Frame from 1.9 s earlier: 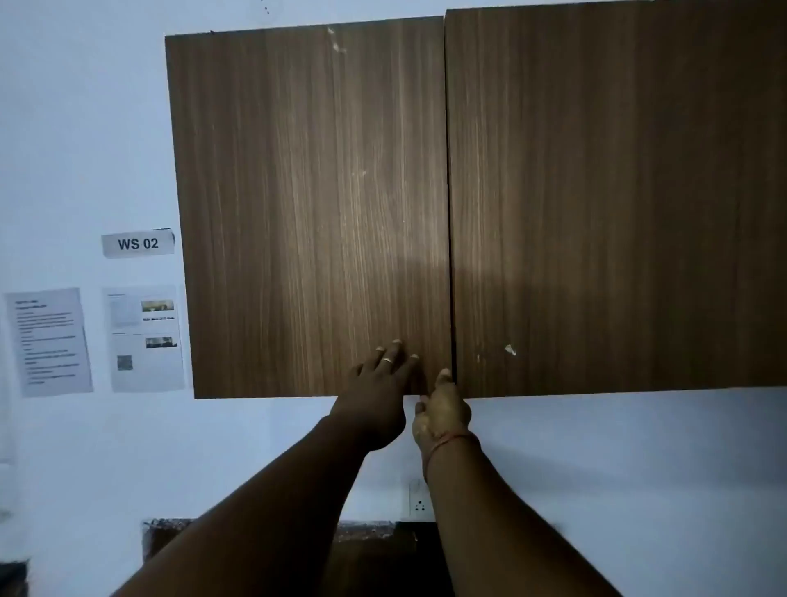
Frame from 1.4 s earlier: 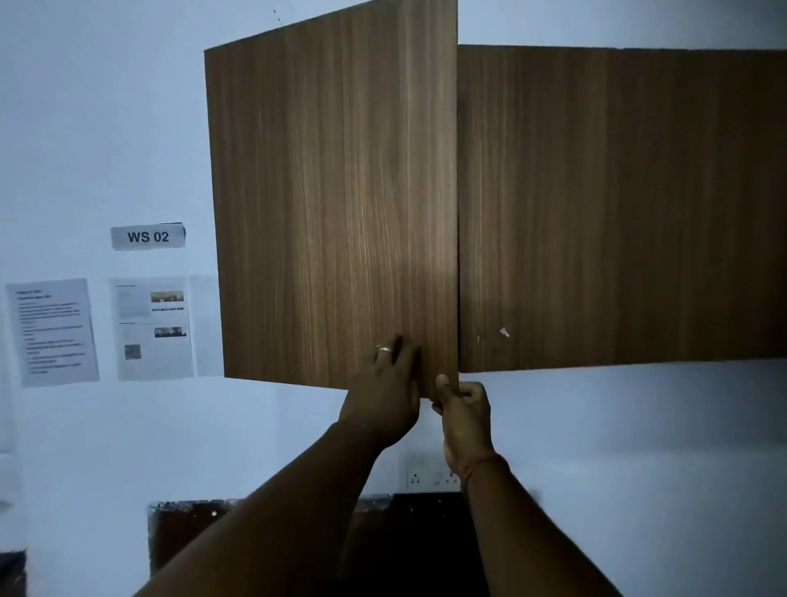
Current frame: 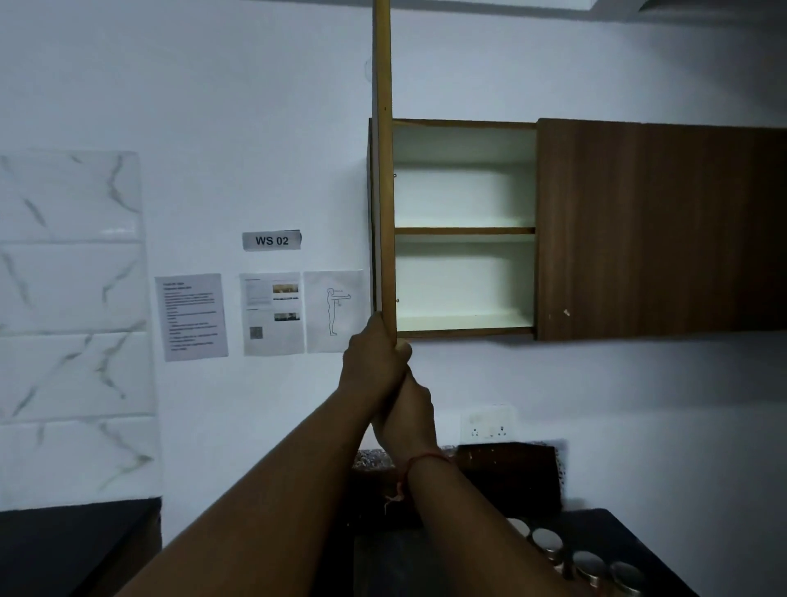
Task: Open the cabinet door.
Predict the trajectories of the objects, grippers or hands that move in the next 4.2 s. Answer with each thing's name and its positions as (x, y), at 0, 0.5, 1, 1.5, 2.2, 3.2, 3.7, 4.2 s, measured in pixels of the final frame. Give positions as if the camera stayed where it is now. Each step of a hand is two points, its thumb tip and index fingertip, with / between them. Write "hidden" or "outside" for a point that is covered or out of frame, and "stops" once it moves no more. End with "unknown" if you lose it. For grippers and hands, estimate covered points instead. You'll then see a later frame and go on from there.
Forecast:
wooden cabinet door: (382, 185) (373, 205) (417, 330) stops
wooden cabinet door: (609, 230) (609, 230) (609, 230) (609, 230) (605, 227) (755, 224) outside outside
left hand: (401, 345)/(395, 333) (362, 338)/(347, 316) (469, 319)/(469, 301) (531, 323)/(524, 305) (556, 285)/(545, 279) outside/(778, 232) outside outside

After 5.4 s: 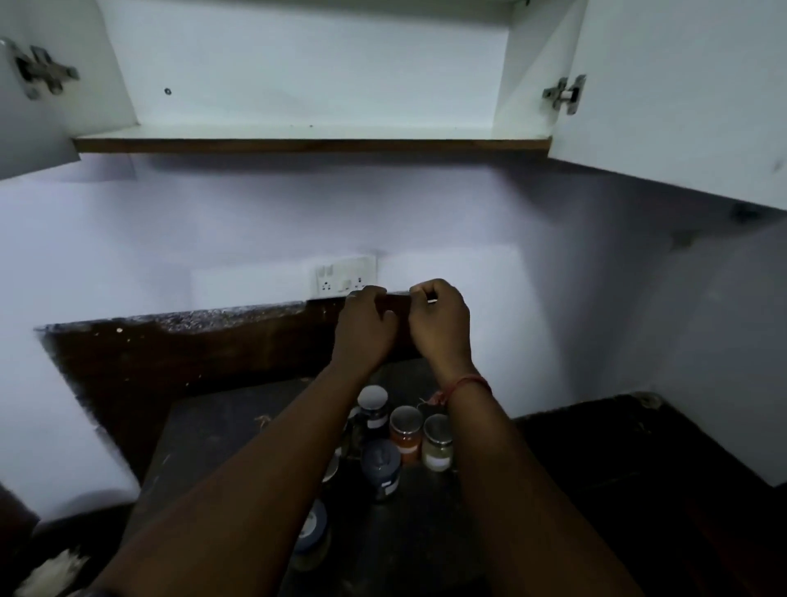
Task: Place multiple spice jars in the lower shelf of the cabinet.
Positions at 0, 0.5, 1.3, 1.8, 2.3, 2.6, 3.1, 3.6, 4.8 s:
steel-lid jar of dark spice: (330, 468) (330, 468) (333, 445) (329, 453) (281, 307) (241, 216) (145, 81) (119, 93) (123, 104)
grey-lid jar of dark spice: (381, 466) (381, 466) (374, 462) (361, 424) (318, 300) (285, 225) (212, 90) (189, 118) (144, 96)
left hand: (390, 317)/(385, 296) (361, 449)/(356, 446) (361, 450)/(362, 455) (344, 462)/(313, 445) (297, 303)/(238, 280) (265, 204)/(190, 165) (173, 57)/(84, 0) (142, 109)/(61, 52) (210, 287)/(195, 258)
right hand: (420, 291)/(412, 296) (388, 437)/(387, 429) (370, 489)/(377, 457) (355, 421)/(367, 398) (323, 283)/(335, 260) (297, 195)/(311, 163) (208, 32)/(216, 24) (167, 96)/(185, 64) (215, 267)/(204, 246)

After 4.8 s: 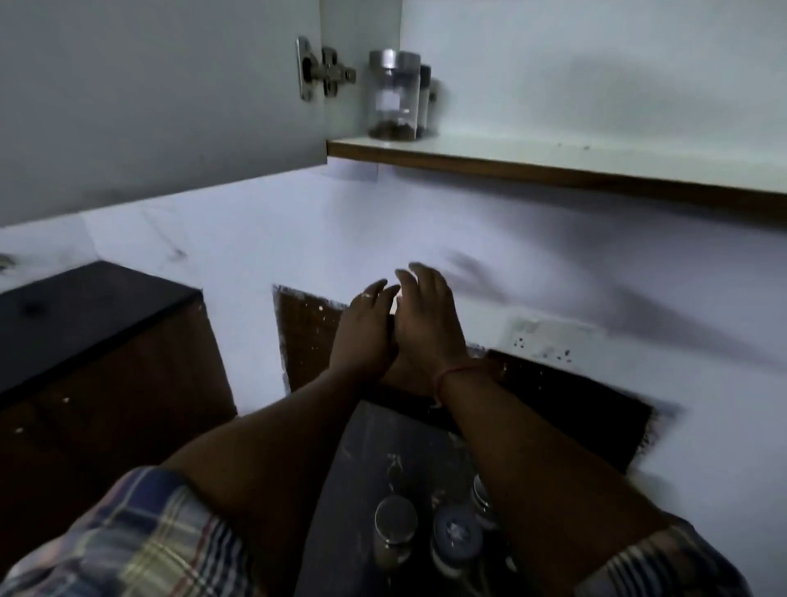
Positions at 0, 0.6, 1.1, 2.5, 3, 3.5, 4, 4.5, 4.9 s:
steel-lid jar of tan spice: (395, 531) (401, 523) (399, 542) (432, 95) (437, 107) (436, 105) (432, 94) stops
grey-lid jar of yellow-brown spice: (457, 540) (449, 546) (448, 552) (484, 118) (482, 102) (468, 107) stops
left hand: (392, 327)/(391, 288) (422, 537)/(412, 506) (421, 556)/(409, 527) (481, 49)/(415, 6) (438, 107)/(412, 55) (428, 119)/(424, 95) (425, 161)/(441, 141) (423, 466)/(419, 439) outside
right hand: (405, 307)/(404, 278) (436, 556)/(446, 518) (439, 566)/(447, 525) (472, 62)/(524, 52) (455, 102)/(501, 51) (439, 121)/(435, 112) (456, 156)/(448, 134) (438, 428)/(441, 407) outside

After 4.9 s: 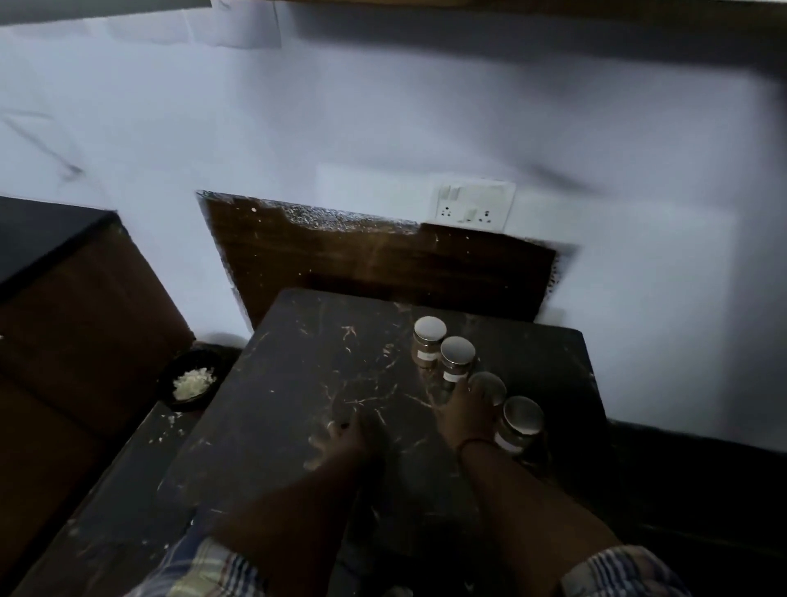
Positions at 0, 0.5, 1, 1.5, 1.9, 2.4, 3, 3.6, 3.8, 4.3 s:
grey-lid jar of pale yellow powder: (371, 434) (390, 419) (390, 394) (368, 311) (354, 158) outside outside outside outside outside
steel-lid jar of orange powder: (487, 391) (484, 394) (477, 402) (428, 329) (428, 170) outside outside outside outside outside
left hand: (384, 443)/(362, 415) (413, 431)/(385, 401) (410, 404)/(381, 371) (392, 297)/(337, 292) (385, 118)/(310, 89) outside outside outside outside (433, 103)/(438, 74)
right hand: (446, 405)/(463, 380) (462, 411)/(477, 387) (472, 390)/(478, 382) (414, 320)/(438, 295) (411, 140)/(463, 97) outside outside outside outside (475, 77)/(465, 72)

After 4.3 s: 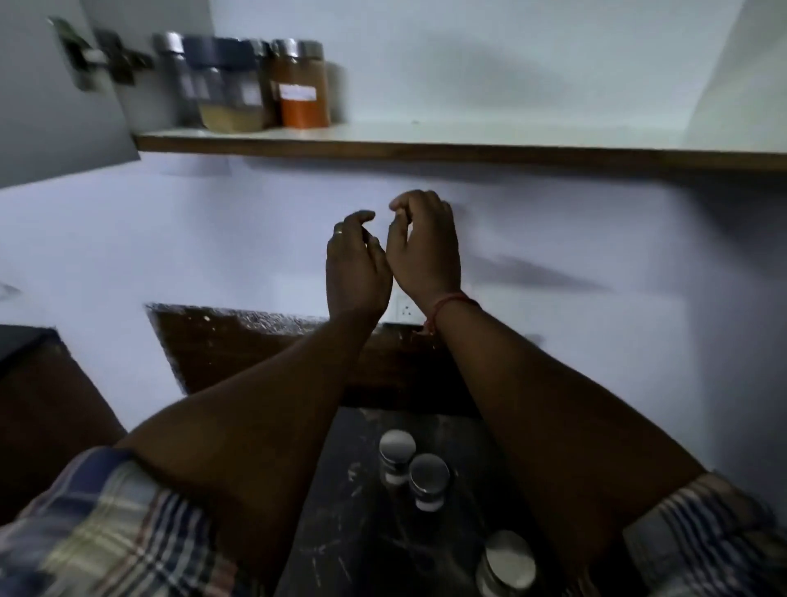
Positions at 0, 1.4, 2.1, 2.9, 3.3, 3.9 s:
steel-lid jar of dark brown spice: (428, 481) (442, 508) (359, 298) (293, 65) (290, 75) (277, 75)
steel-lid jar of pale green spice: (507, 565) (489, 535) (430, 305) (346, 59) (342, 68) (345, 75)
left hand: (368, 242)/(371, 215) (466, 523)/(434, 469) (381, 286)/(334, 260) (317, 58)/(260, 18) (310, 91)/(241, 29) (306, 119)/(254, 45)
right hand: (406, 220)/(396, 214) (464, 530)/(494, 497) (401, 295)/(439, 268) (319, 28)/(363, 24) (319, 50)/(356, 49) (335, 76)/(383, 67)

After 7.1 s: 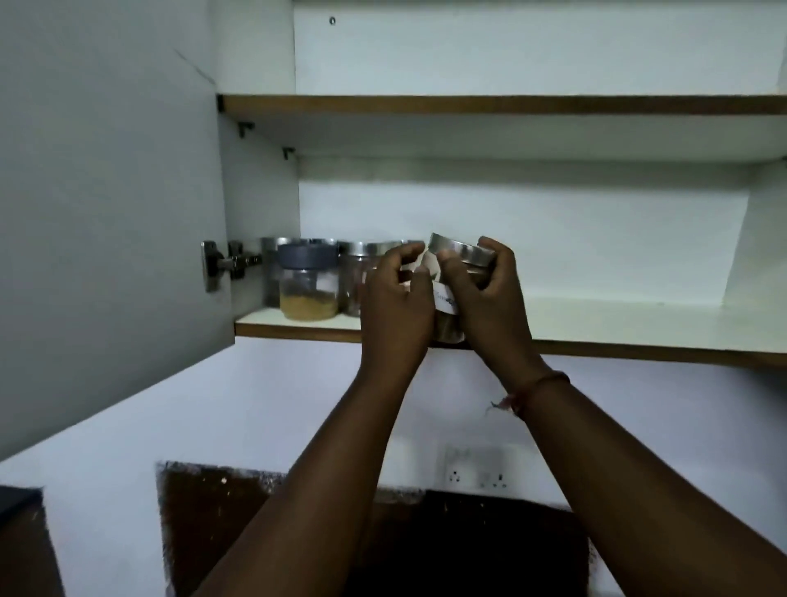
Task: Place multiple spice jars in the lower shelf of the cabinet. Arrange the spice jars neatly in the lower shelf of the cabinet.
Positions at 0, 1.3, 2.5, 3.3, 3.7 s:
steel-lid jar of dark brown spice: (360, 276) (360, 276) (381, 253) (473, 202) (506, 217)
steel-lid jar of brown spice: (455, 286) (421, 272) (412, 293) hidden hidden
left hand: (428, 264)/(437, 247) (404, 287)/(401, 275) (343, 251)/(358, 255) (433, 203)/(457, 214) (467, 225)/(494, 234)
right hand: (446, 253)/(473, 241) (431, 263)/(444, 257) (374, 220)/(398, 200) (465, 196)/(496, 182) (535, 215)/(513, 207)

